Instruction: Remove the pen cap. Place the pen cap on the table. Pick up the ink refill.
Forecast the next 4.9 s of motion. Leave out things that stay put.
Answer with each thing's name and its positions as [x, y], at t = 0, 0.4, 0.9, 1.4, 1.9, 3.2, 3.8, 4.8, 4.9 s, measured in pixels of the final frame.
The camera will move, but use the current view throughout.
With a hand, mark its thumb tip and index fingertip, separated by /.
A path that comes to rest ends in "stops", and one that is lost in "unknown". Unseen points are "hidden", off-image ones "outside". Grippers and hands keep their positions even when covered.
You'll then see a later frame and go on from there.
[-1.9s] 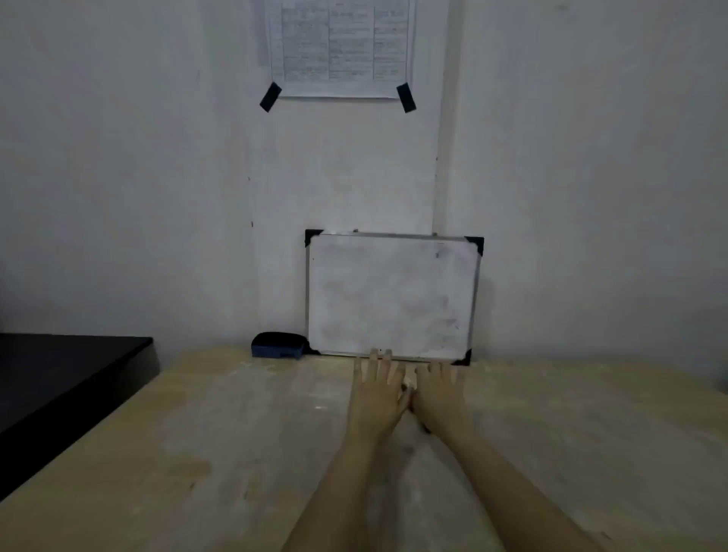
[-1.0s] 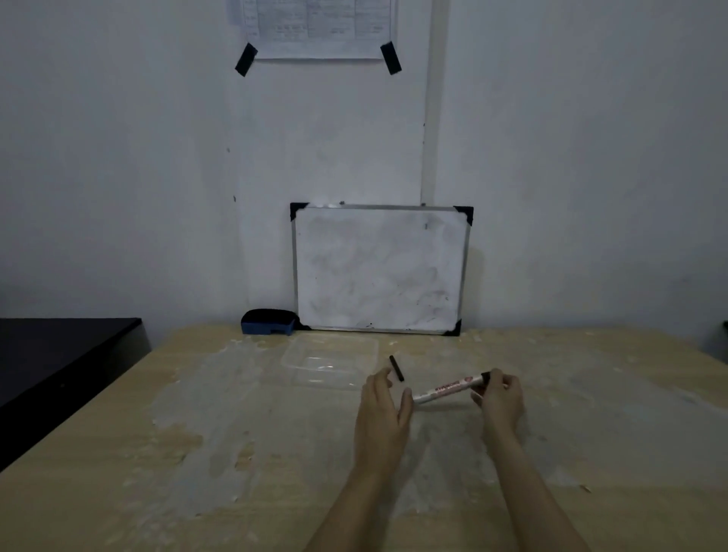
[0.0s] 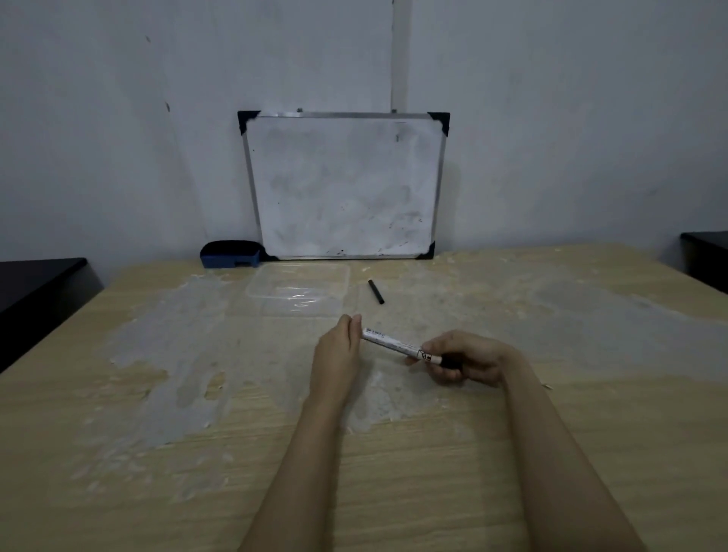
white marker pen body: [409, 349] [396, 349] [388, 340] [386, 343] [373, 343] [408, 323] [393, 326] [386, 309] [391, 302]
small white pen cap: hidden hidden hidden hidden hidden [323, 327] [341, 339] hidden hidden
left hand: [357, 314]/[361, 339] [353, 330]/[359, 363] [346, 312]/[354, 343] [350, 328]/[341, 355] [334, 331]/[335, 354] [303, 314]/[322, 351] [347, 341]/[332, 339] [329, 315]/[352, 315] [341, 323]/[362, 321]
right hand: [421, 348]/[408, 363] [409, 345]/[411, 366] [387, 323]/[410, 357] [396, 320]/[415, 355] [393, 320]/[412, 350] [430, 309]/[435, 347] [406, 324]/[418, 348] [410, 303]/[395, 296] [418, 289]/[397, 289]

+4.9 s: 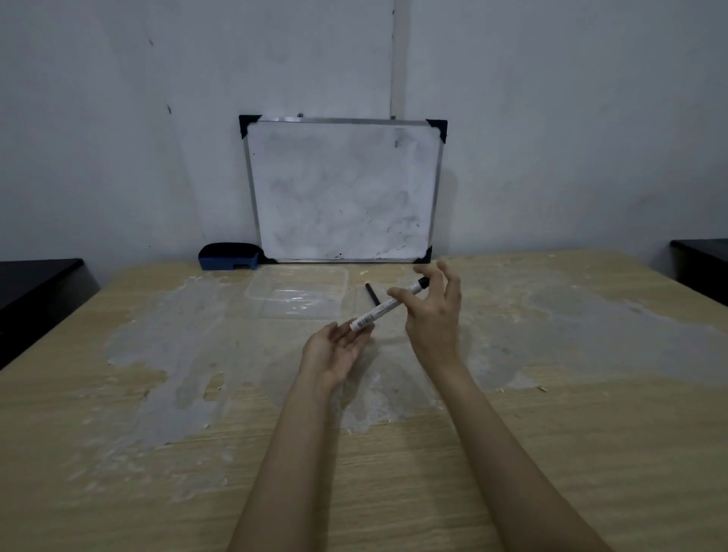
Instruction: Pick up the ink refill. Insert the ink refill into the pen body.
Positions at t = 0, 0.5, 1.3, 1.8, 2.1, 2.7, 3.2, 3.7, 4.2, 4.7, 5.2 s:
white marker pen body: [389, 305] [394, 294] [414, 306] [397, 323] [401, 322] [399, 319] [425, 307] [426, 314] [423, 321] [421, 319] [398, 309]
black ink refill: hidden [361, 328] [339, 314] [309, 303] [289, 272] [308, 300] stops
black ink refill: [372, 295] [372, 295] [372, 295] [372, 295] [372, 295] [372, 295] [373, 289] [380, 299] [366, 317] [363, 315] hidden
left hand: [340, 325]/[360, 323] [361, 329]/[370, 328] [320, 330]/[323, 327] [283, 311]/[287, 309] [264, 265]/[261, 266] [290, 275]/[282, 281] [383, 304]/[383, 298] [364, 307]/[366, 299] [338, 319]/[346, 315] [335, 317]/[342, 311] [348, 296]/[339, 280]
right hand: [416, 293]/[395, 292] [417, 283]/[399, 285] [419, 321]/[426, 319] [409, 331]/[415, 328] [409, 328]/[413, 326] [412, 325]/[415, 323] [433, 322]/[438, 318] [446, 326]/[441, 315] [441, 333]/[435, 323] [437, 332]/[431, 321] [410, 322]/[408, 314]

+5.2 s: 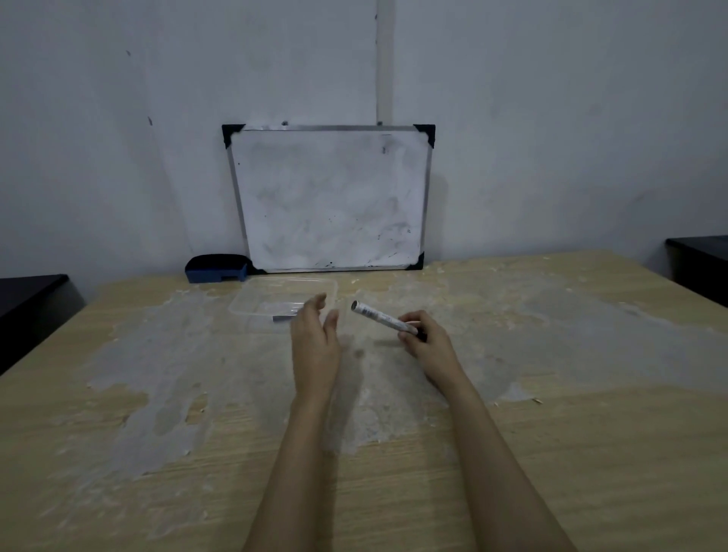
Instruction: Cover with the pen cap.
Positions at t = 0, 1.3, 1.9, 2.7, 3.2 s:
white marker pen body: [388, 320] [372, 339] [370, 345] [369, 343] [393, 311]
small white pen cap: hidden [329, 341] [327, 342] [327, 333] [377, 290]
left hand: [335, 310]/[325, 293] [326, 344]/[328, 335] [323, 342]/[323, 333] [325, 335]/[322, 329] [299, 327]/[302, 331]
right hand: [400, 333]/[398, 325] [396, 347]/[388, 336] [393, 353]/[386, 347] [389, 353]/[383, 348] [401, 316]/[403, 327]

